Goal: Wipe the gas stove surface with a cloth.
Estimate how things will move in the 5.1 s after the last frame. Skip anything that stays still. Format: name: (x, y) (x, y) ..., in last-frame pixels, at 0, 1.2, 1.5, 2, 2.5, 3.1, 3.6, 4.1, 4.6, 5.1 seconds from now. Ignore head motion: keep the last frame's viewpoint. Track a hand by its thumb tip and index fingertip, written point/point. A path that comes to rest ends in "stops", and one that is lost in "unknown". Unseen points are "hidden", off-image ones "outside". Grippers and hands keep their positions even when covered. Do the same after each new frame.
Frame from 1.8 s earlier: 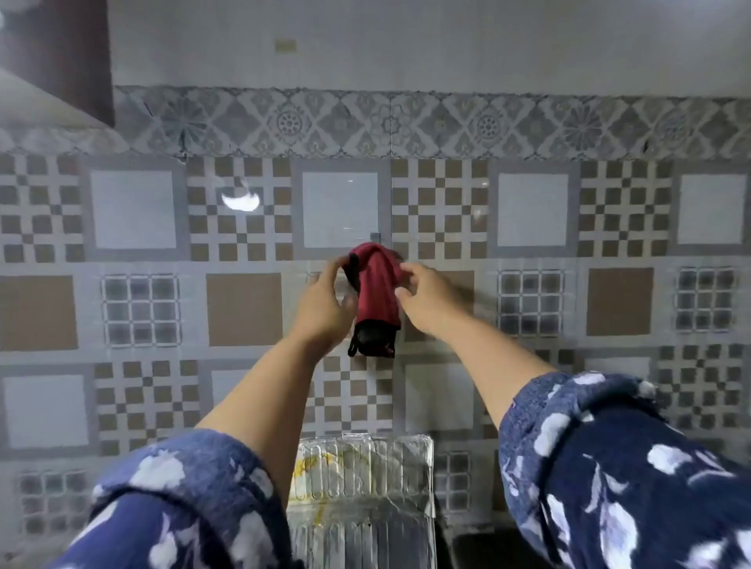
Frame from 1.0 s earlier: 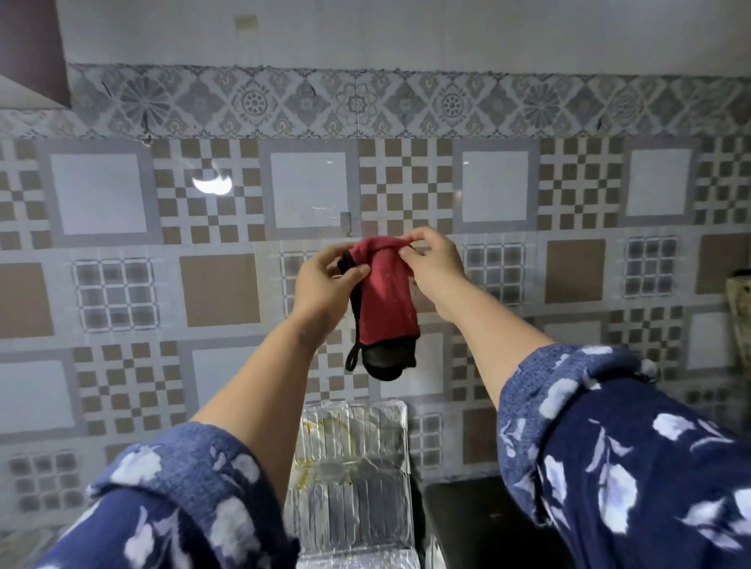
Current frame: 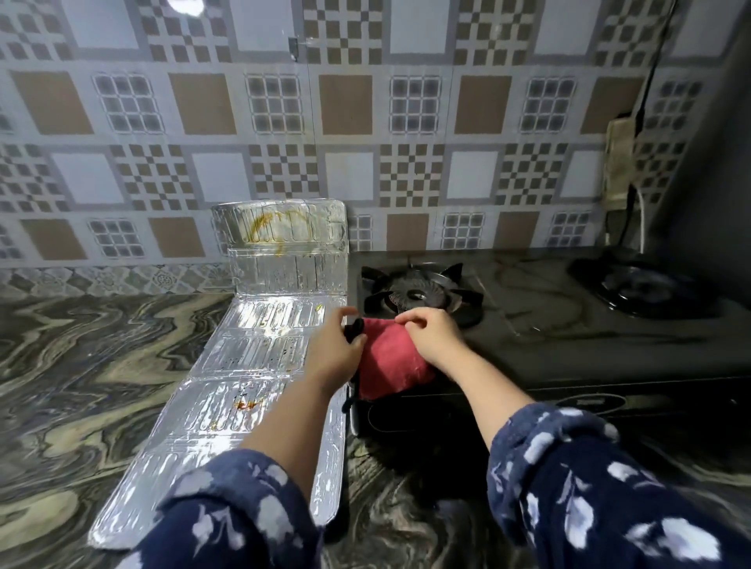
red and black cloth: (391, 359) (394, 353) (429, 355) (429, 353) (495, 337) (571, 340) (524, 321) (642, 339) (636, 342) (627, 344)
left hand: (364, 336)/(360, 312) (360, 346)/(366, 324) (377, 356)/(372, 336) (390, 345)/(386, 338) (437, 347)/(431, 337) (508, 334)/(503, 321) (486, 320)/(492, 310) (579, 333)/(569, 323) (585, 332)/(563, 328) (575, 322)/(562, 329)
right hand: (407, 323)/(389, 324) (373, 352)/(373, 331) (411, 351)/(408, 330) (418, 352)/(410, 329) (480, 334)/(475, 314) (550, 335)/(548, 316) (508, 327)/(494, 309) (626, 335)/(619, 317) (618, 342)/(603, 321) (606, 342)/(595, 324)

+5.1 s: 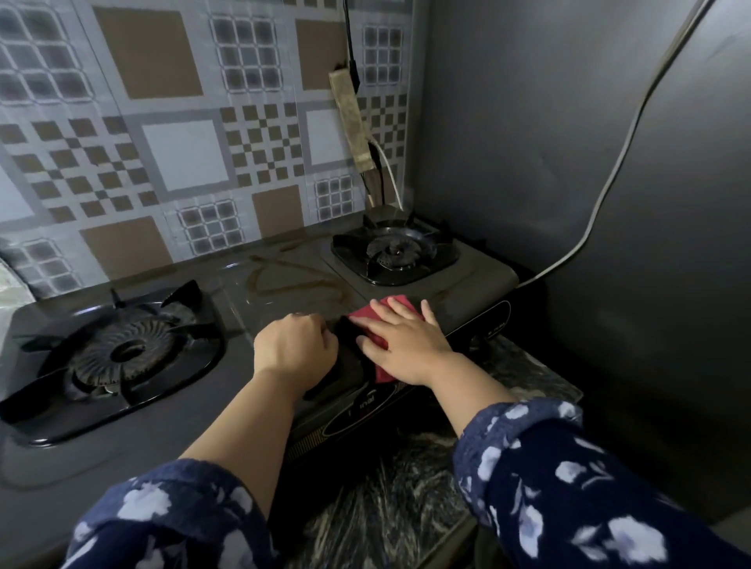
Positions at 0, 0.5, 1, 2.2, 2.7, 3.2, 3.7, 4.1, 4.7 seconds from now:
red and black cloth: (380, 328) (445, 290) (472, 263) (326, 283) (295, 238) (295, 234) (277, 289) (256, 288) (212, 258)
left hand: (324, 325)/(319, 334) (361, 306)/(350, 303) (368, 305)/(352, 284) (274, 299)/(281, 282) (255, 265)/(258, 245) (235, 264)/(234, 247) (215, 292)/(219, 278) (208, 287)/(214, 274) (190, 271)/(183, 271)
right hand: (359, 337)/(351, 314) (421, 289)/(432, 269) (450, 262)/(463, 248) (302, 293)/(302, 271) (274, 244)/(277, 231) (275, 238)/(285, 226) (249, 300)/(248, 278) (235, 307)/(221, 291) (198, 258)/(187, 251)

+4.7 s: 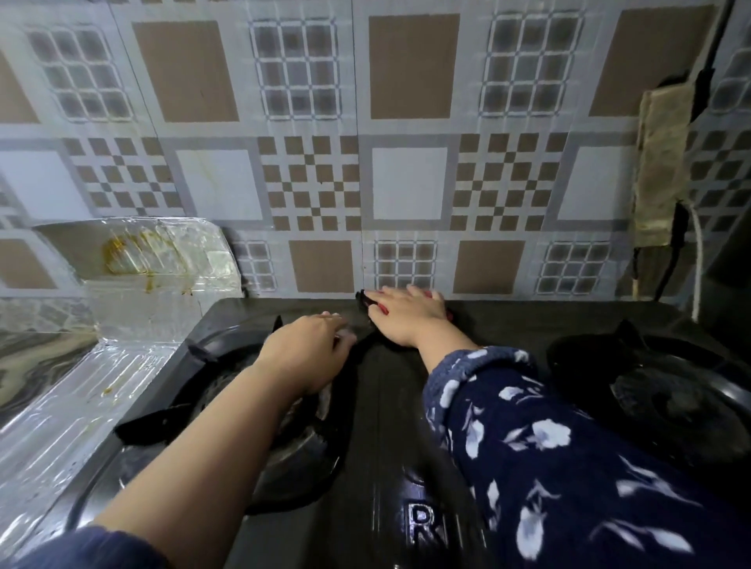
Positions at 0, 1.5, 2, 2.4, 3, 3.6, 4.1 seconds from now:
red and black cloth: (387, 307) (236, 307) (336, 304) (409, 342) (457, 323) (583, 306) (610, 309)
left hand: (352, 328)/(348, 320) (249, 346)/(223, 326) (270, 332)/(263, 298) (356, 375)/(356, 331) (421, 324)/(425, 284) (502, 306)/(516, 258) (488, 317)/(498, 281)
right hand: (372, 305)/(366, 289) (228, 326)/(214, 309) (329, 310)/(326, 293) (394, 359)/(394, 330) (453, 345)/(434, 305) (592, 321)/(555, 292) (591, 313)/(580, 290)

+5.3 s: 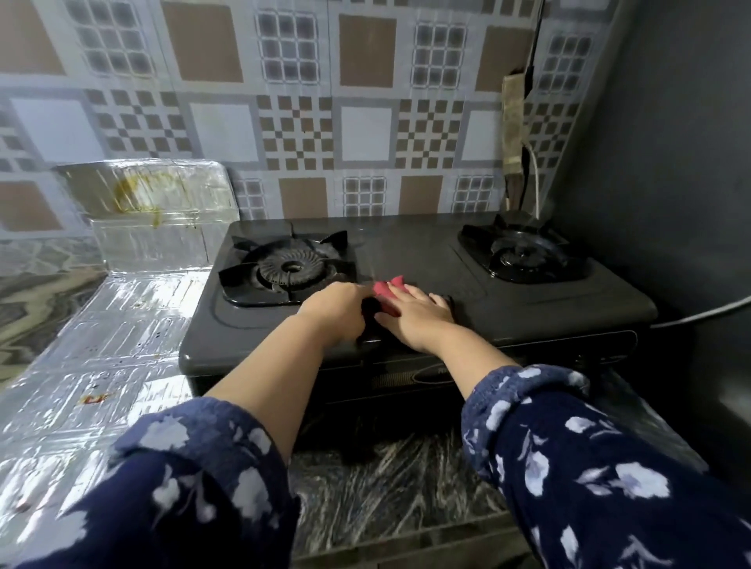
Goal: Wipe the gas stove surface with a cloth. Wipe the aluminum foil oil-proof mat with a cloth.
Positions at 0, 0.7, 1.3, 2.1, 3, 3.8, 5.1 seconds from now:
red and black cloth: (391, 300) (294, 404) (50, 550) outside outside outside (127, 413)
left hand: (359, 311)/(380, 295) (237, 468)/(234, 396) outside outside outside outside outside
right hand: (375, 312)/(376, 282) (279, 420)/(263, 380) (3, 568)/outside outside outside outside (88, 434)/(92, 409)

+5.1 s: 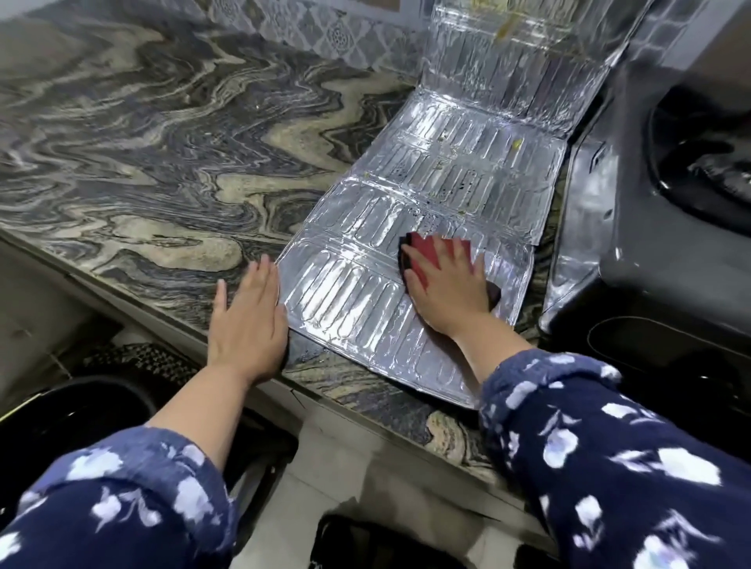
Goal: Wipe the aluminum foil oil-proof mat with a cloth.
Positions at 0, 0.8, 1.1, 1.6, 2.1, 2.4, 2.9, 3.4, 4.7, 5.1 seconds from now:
red and black cloth: (439, 265) (424, 275) (419, 264) (436, 222) (447, 253) (477, 218) (461, 186) (438, 211) (369, 218) (382, 182)
left hand: (277, 301)/(270, 259) (305, 235)/(298, 197) (323, 207)/(328, 179) (318, 206)/(330, 180) (318, 206)/(330, 177) (318, 205)/(332, 181) (320, 205)/(335, 178) (300, 231)/(314, 193) (305, 204)/(317, 176) (306, 203)/(319, 175)
right hand: (406, 269)/(406, 242) (398, 287)/(391, 254) (392, 273)/(386, 241) (408, 219)/(414, 195) (417, 239)/(441, 215) (451, 205)/(464, 185) (437, 174)/(449, 157) (412, 204)/(416, 182) (340, 216)/(340, 191) (355, 177)/(357, 155)

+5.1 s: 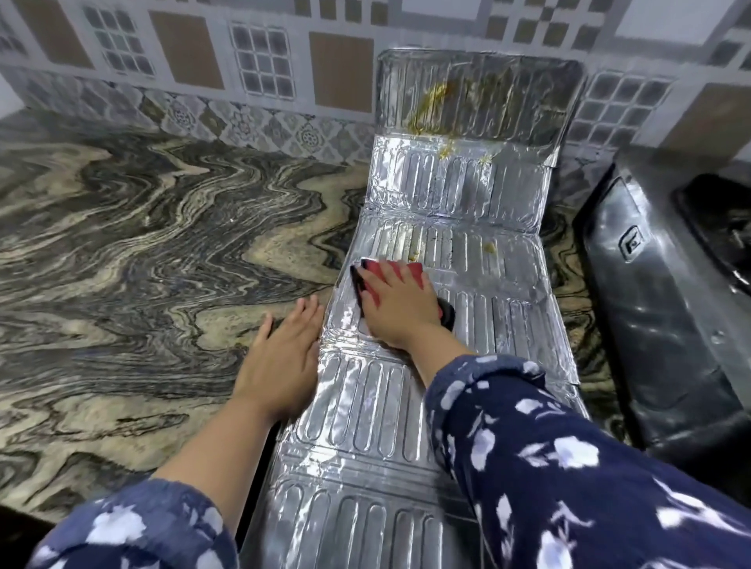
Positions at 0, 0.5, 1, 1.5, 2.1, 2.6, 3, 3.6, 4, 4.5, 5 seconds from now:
red and black cloth: (393, 290) (459, 328) (463, 378) (517, 325) (451, 267) (406, 343) (391, 295) (447, 359) (424, 399) (412, 373) (387, 272)
aluminum foil mat: (440, 311) (440, 311) (455, 351) (451, 333) (448, 314) (462, 346) (447, 346) (443, 360) (431, 383) (440, 367) (436, 331)
left hand: (317, 338)/(323, 296) (311, 356)/(321, 312) (313, 363)/(323, 314) (357, 320)/(346, 282) (365, 316)/(350, 278) (349, 358)/(333, 311) (338, 370)/(325, 318) (332, 373)/(319, 322) (310, 416)/(297, 344) (346, 308)/(332, 276) (346, 309)/(334, 271)
right hand: (363, 290)/(358, 262) (426, 327)/(424, 295) (412, 399)/(411, 352) (484, 323)/(500, 295) (427, 257)/(427, 237) (376, 352)/(363, 319) (362, 298)/(358, 272) (405, 361)/(408, 321) (380, 408)/(381, 357) (382, 382)/(378, 329) (364, 260)/(371, 235)

